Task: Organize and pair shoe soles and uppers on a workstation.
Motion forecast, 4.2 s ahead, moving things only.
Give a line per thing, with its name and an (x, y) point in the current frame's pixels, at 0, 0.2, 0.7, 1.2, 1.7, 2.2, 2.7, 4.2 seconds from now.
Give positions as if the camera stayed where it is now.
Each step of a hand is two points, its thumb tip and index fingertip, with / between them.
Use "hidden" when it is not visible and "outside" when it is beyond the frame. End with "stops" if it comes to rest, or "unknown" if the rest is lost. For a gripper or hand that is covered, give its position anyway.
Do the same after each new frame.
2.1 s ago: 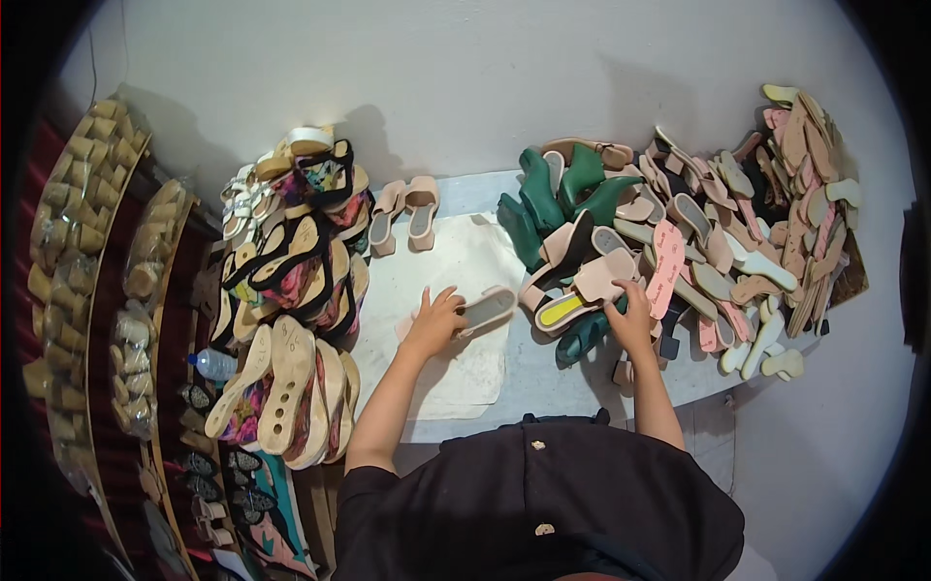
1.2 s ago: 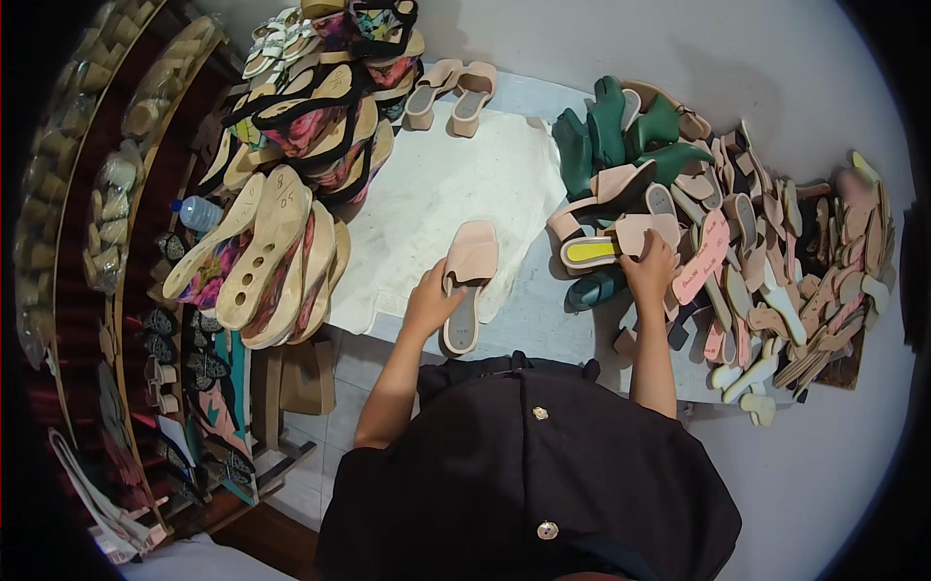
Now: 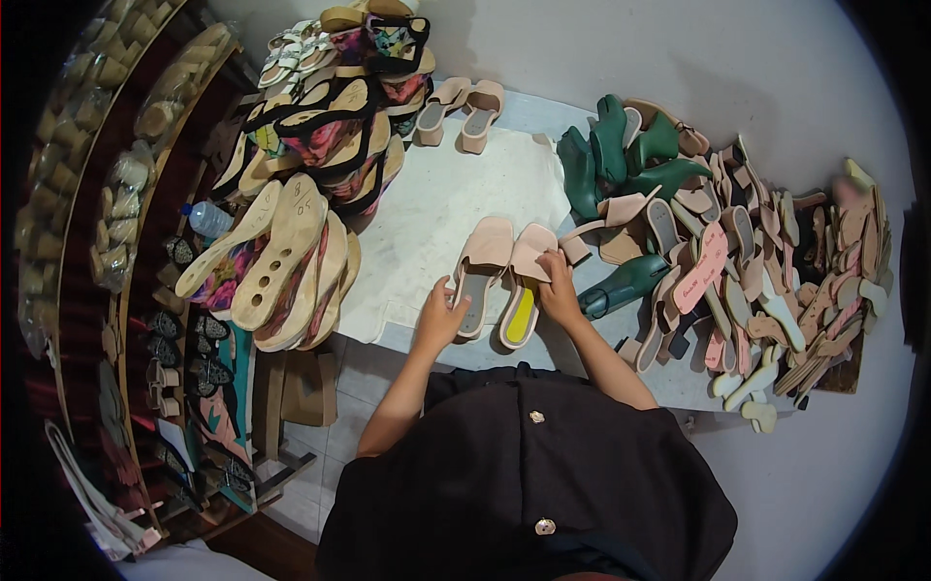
pink heeled sandal with grey insole: (479, 273) (476, 272) (481, 273) (482, 270) (449, 254) (458, 278) (457, 277) (503, 301)
pink heeled sandal with yellow insole: (527, 283) (525, 283) (527, 283) (536, 279) (497, 246) (496, 238) (496, 245) (456, 272)
left hand: (459, 304)/(439, 275) (474, 316)/(447, 284) (487, 328)/(456, 280) (494, 315)/(458, 278) (488, 295)/(436, 276) (466, 237)/(441, 212) (481, 209)/(475, 206) (465, 277)/(456, 254)
right hand: (541, 281)/(542, 255) (533, 292)/(550, 259) (495, 347)/(523, 300) (507, 329)/(519, 297) (494, 301)/(492, 272) (500, 311)/(499, 276) (515, 313)/(518, 283) (499, 315)/(513, 307)

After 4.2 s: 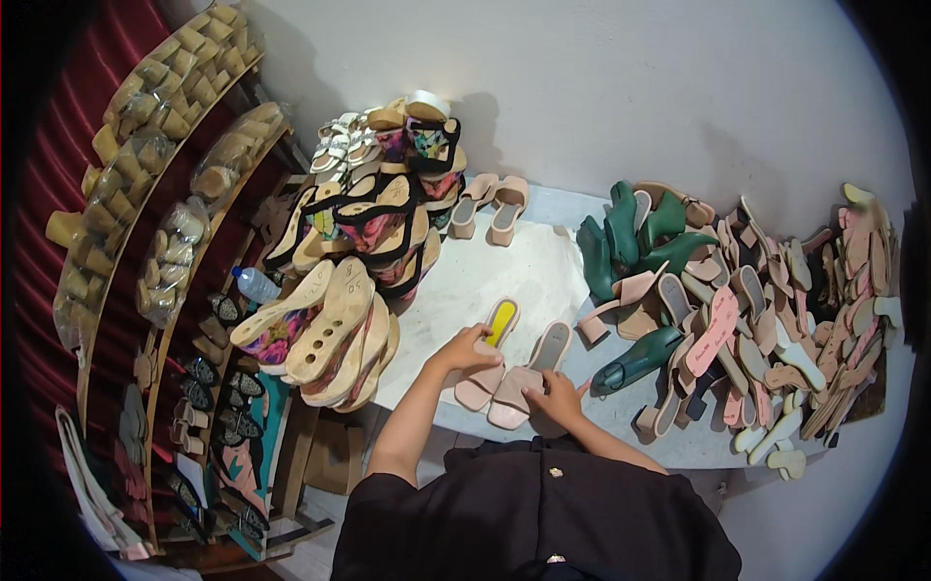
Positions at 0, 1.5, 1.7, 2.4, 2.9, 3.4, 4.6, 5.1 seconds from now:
pink heeled sandal with grey insole: (529, 378) (513, 205) (509, 204) stops
pink heeled sandal with yellow insole: (487, 353) (477, 180) (472, 184) stops
left hand: (495, 358)/(488, 337) (496, 201)/(488, 178) (490, 214)/(488, 193) (471, 238)/(487, 226) (478, 240)/(479, 218) (523, 312)/(522, 288) (480, 244)/(490, 231) (478, 240)/(484, 228)
right hand: (526, 392)/(540, 385) (526, 211)/(525, 211) (524, 208)/(522, 207) (524, 198)/(522, 196) (512, 214)/(521, 196) (561, 298)/(576, 272) (496, 225)/(506, 216) (497, 231)/(505, 226)

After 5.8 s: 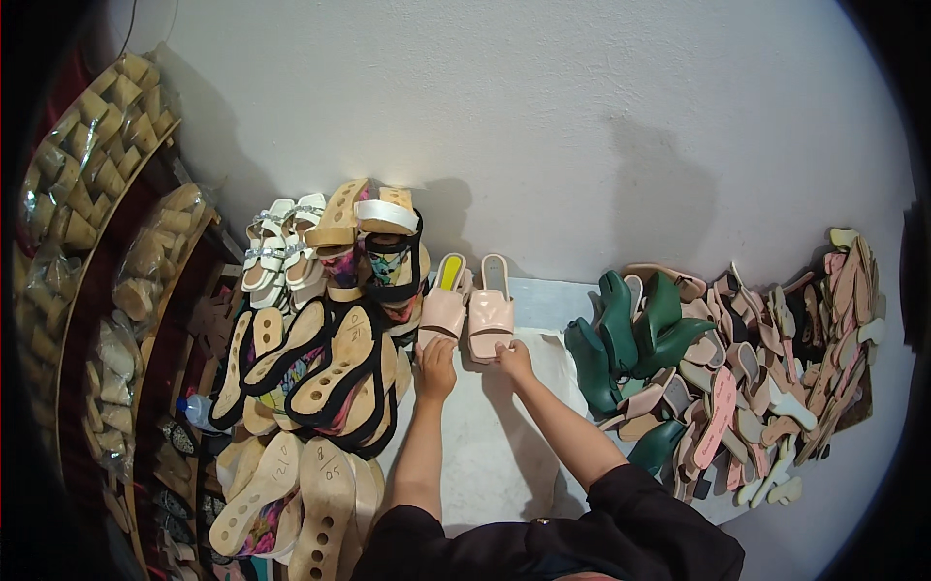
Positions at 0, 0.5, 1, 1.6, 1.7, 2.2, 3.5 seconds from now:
left hand: (451, 359)/(453, 342) (444, 355)/(443, 334) (452, 359)/(452, 334) (447, 349)/(457, 335) (451, 343)/(457, 330) (476, 349)/(482, 327) (599, 439)/(590, 427)
right hand: (482, 350)/(488, 346) (479, 344)/(483, 345) (526, 413)/(526, 412) (549, 440)/(547, 439) (545, 443)/(543, 441) (546, 453)/(545, 450) (648, 510)/(671, 489)

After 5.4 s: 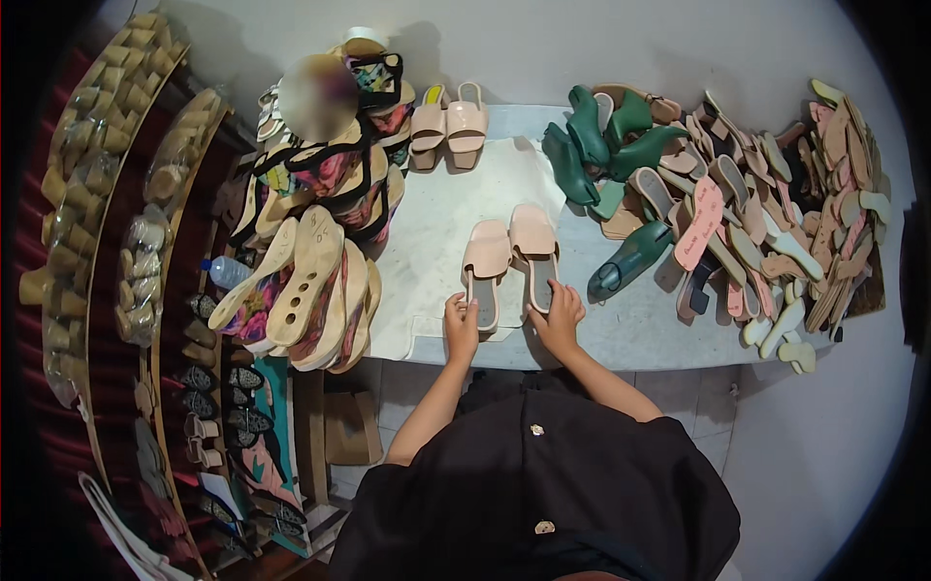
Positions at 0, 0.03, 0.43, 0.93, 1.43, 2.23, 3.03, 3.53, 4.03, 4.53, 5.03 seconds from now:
pink heeled sandal with grey insole: (484, 270) (483, 271) (492, 280) (503, 274) (506, 287) (507, 280) (499, 289) (502, 279) (485, 282) (487, 286) (490, 295)
pink heeled sandal with grey insole: (660, 203) (660, 203) (660, 203) (660, 203) (660, 203) (660, 203) (641, 206) (607, 208) (547, 262) (542, 255) (526, 250)
left hand: (479, 306)/(457, 300) (476, 306)/(455, 301) (493, 311)/(483, 309) (523, 313)/(517, 320) (522, 249)/(511, 235) (526, 251)/(524, 226) (481, 294)/(486, 257) (494, 301)/(493, 269) (490, 300)/(487, 275) (499, 255)/(497, 242) (507, 243)/(498, 250)
right hand: (531, 314)/(553, 285) (531, 314)/(552, 285) (534, 329)/(548, 294) (562, 327)/(569, 280) (559, 316)/(567, 292) (558, 337)/(572, 310) (635, 221)/(630, 194) (603, 266)/(588, 255) (571, 290)/(567, 261) (537, 303)/(558, 241) (536, 305)/(540, 243)

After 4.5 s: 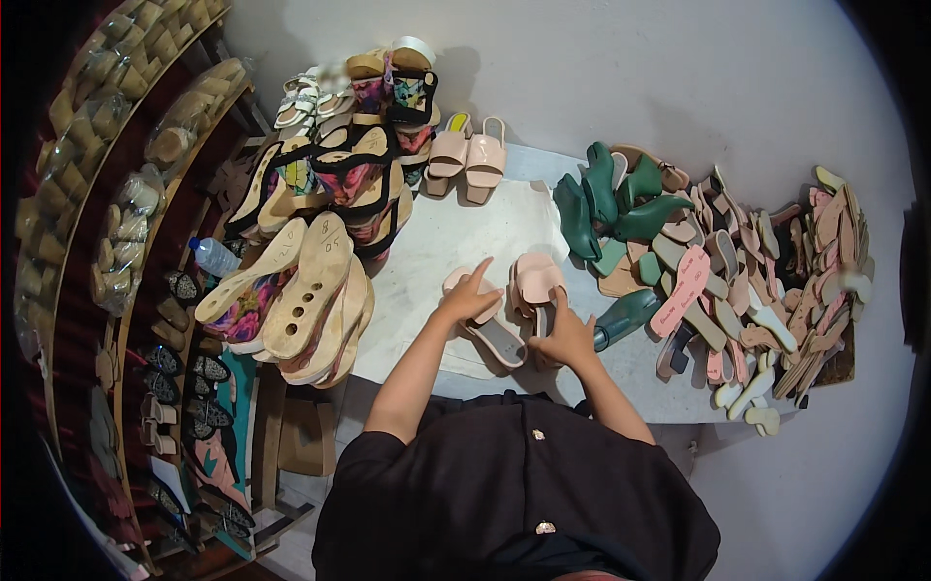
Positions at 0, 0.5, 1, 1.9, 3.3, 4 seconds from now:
pink heeled sandal with grey insole: (486, 322) (489, 332) (455, 267) (453, 149) (446, 129) (450, 131)
pink heeled sandal with grey insole: (543, 301) (529, 294) (517, 265) (503, 166) (493, 136) (488, 136)
left hand: (500, 294)/(497, 280) (510, 283)/(499, 288) (490, 266)/(483, 267) (486, 132)/(485, 132) (453, 169)/(429, 164) (453, 172)/(437, 161)
right hand: (531, 346)/(559, 289) (531, 348)/(544, 290) (521, 330)/(532, 277) (487, 231)/(519, 189) (468, 182)/(495, 158) (467, 185)/(486, 158)

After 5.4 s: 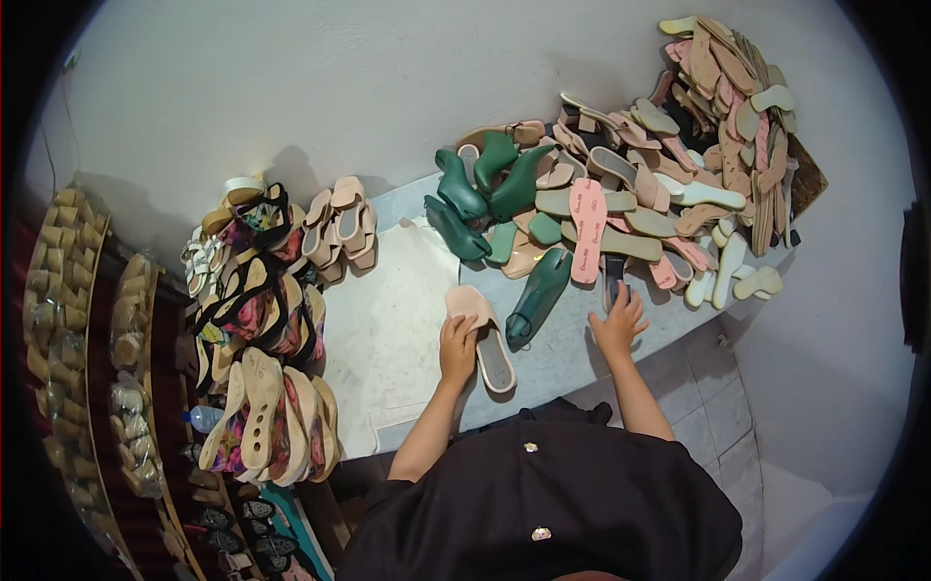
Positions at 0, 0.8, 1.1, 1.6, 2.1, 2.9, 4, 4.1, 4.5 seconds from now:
pink heeled sandal with grey insole: (480, 337) (491, 341) (484, 339) (500, 317) stops
pink heeled sandal with grey insole: (614, 279) (566, 281) (541, 287) (556, 293) (571, 281) (571, 281) (565, 272) (558, 271) (454, 299)
pink heeled sandal with grey insole: (623, 176) (623, 176) (623, 176) (623, 176) (623, 176) (592, 173) (463, 307) (451, 316) (405, 341)
left hand: (502, 352)/(472, 315) (521, 329)/(489, 295) (520, 334)/(488, 300) (554, 314)/(525, 281) (547, 317)/(541, 299) (511, 308)/(509, 297) (469, 338)/(471, 332) (458, 345)/(459, 338) (421, 365)/(421, 361)
right hand: (592, 316)/(580, 294) (630, 306)/(597, 295) (606, 315)/(579, 303) (605, 325)/(585, 310) (603, 252)/(608, 229) (624, 187)/(647, 161) (579, 297)/(586, 278) (577, 298)/(585, 278) (484, 321)/(488, 296)

